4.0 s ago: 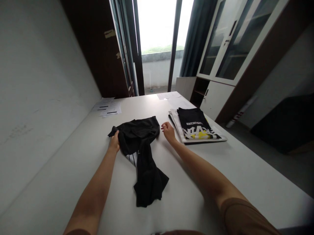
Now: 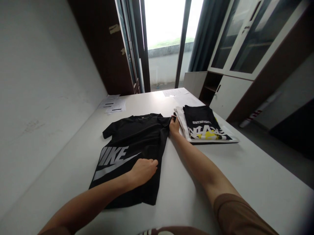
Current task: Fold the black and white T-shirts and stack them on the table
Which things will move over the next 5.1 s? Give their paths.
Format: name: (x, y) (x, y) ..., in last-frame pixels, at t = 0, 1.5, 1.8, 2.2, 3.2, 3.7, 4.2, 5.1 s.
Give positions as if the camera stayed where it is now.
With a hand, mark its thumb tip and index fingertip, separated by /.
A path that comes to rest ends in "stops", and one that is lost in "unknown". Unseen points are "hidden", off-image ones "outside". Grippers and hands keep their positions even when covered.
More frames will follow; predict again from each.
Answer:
black Nike T-shirt: (134, 151) (138, 151) (140, 150) (135, 152) (139, 152) stops
left hand: (157, 168)/(155, 169) (125, 131)/(120, 127) (130, 131)/(127, 126) (152, 150)/(154, 141) (107, 131)/(106, 128) (107, 122)/(107, 123) (103, 126)/(104, 122) (120, 130)/(118, 124)
right hand: (174, 117)/(172, 116) (165, 121)/(163, 120) (157, 129)/(157, 125) (160, 127)/(160, 123) (158, 122)/(161, 117) (158, 124)/(162, 119) (159, 125)/(159, 121) (156, 122)/(158, 116)

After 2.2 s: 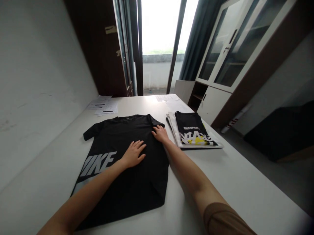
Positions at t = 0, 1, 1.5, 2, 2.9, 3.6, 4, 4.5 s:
black Nike T-shirt: (126, 157) (131, 158) (132, 159) (128, 159) (130, 158) (130, 162) (131, 166) (131, 161)
left hand: (145, 156)/(147, 146) (96, 135)/(94, 131) (96, 124)/(95, 126) (91, 129)/(93, 124) (110, 134)/(108, 127) (110, 146)/(109, 139) (111, 150)/(108, 142) (111, 146)/(108, 139)
right hand: (152, 131)/(153, 127) (150, 126)/(153, 121) (150, 128)/(154, 124) (152, 129)/(152, 125) (148, 126)/(150, 120) (154, 134)/(157, 127) (155, 138)/(155, 132) (155, 137)/(156, 130)

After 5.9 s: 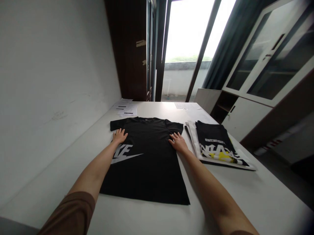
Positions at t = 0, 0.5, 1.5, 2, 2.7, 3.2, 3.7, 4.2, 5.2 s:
left hand: (127, 134)/(124, 130) (165, 172)/(169, 160) (168, 177)/(174, 164) (139, 146)/(137, 139) (138, 149)/(137, 141) (139, 150)/(138, 142) (139, 150)/(139, 141) (138, 149)/(138, 141) (135, 152)/(134, 143)
right hand: (169, 140)/(170, 135) (170, 140)/(170, 135) (172, 137)/(172, 132) (155, 148)/(154, 141) (156, 148)/(155, 141) (151, 151)/(150, 143) (154, 149)/(153, 141) (155, 148)/(154, 142) (157, 148)/(157, 141)

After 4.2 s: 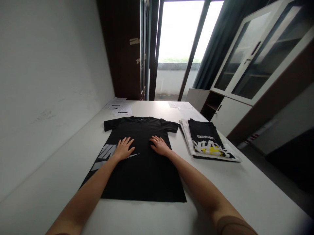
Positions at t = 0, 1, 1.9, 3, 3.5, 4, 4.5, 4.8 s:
left hand: (134, 148)/(133, 140) (131, 150)/(130, 142) (141, 153)/(140, 143) (134, 148)/(131, 140) (135, 149)/(134, 141) (152, 147)/(149, 139) (145, 141)/(141, 134) unknown

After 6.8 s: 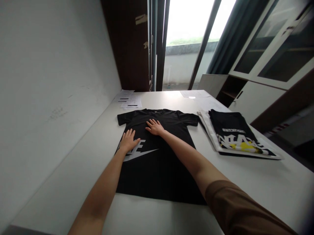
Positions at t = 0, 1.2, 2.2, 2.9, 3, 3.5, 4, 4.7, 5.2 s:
left hand: (139, 138)/(135, 131) (158, 133)/(155, 126) (144, 122)/(140, 118) (157, 133)/(157, 126) (155, 132)/(155, 125) (138, 133)/(137, 126) (145, 137)/(145, 129) (145, 151)/(145, 140) (134, 145)/(132, 137)
right hand: (145, 128)/(147, 122) (173, 123)/(174, 119) (175, 123)/(174, 120) (160, 130)/(159, 124) (162, 130)/(162, 124) (172, 132)/(173, 124) (167, 138)/(166, 129) (158, 134)/(155, 129) (132, 133)/(129, 129)

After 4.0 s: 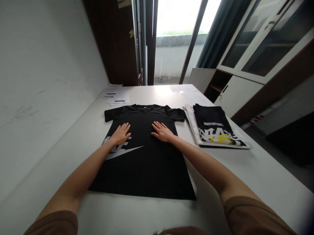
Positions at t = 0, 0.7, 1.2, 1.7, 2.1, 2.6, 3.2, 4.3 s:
left hand: (130, 134)/(131, 126) (129, 148)/(130, 138) (119, 142)/(117, 134) (119, 142)/(116, 135) (119, 142)/(116, 135) (120, 142)/(116, 134) (155, 145)/(153, 135) (148, 126)/(148, 119)
right hand: (152, 134)/(152, 125) (143, 130)/(140, 125) (117, 131)/(114, 127) (136, 126)/(134, 122) (160, 127)/(159, 122) (160, 132)/(158, 126) (169, 139)/(170, 131) (167, 141)/(164, 134)

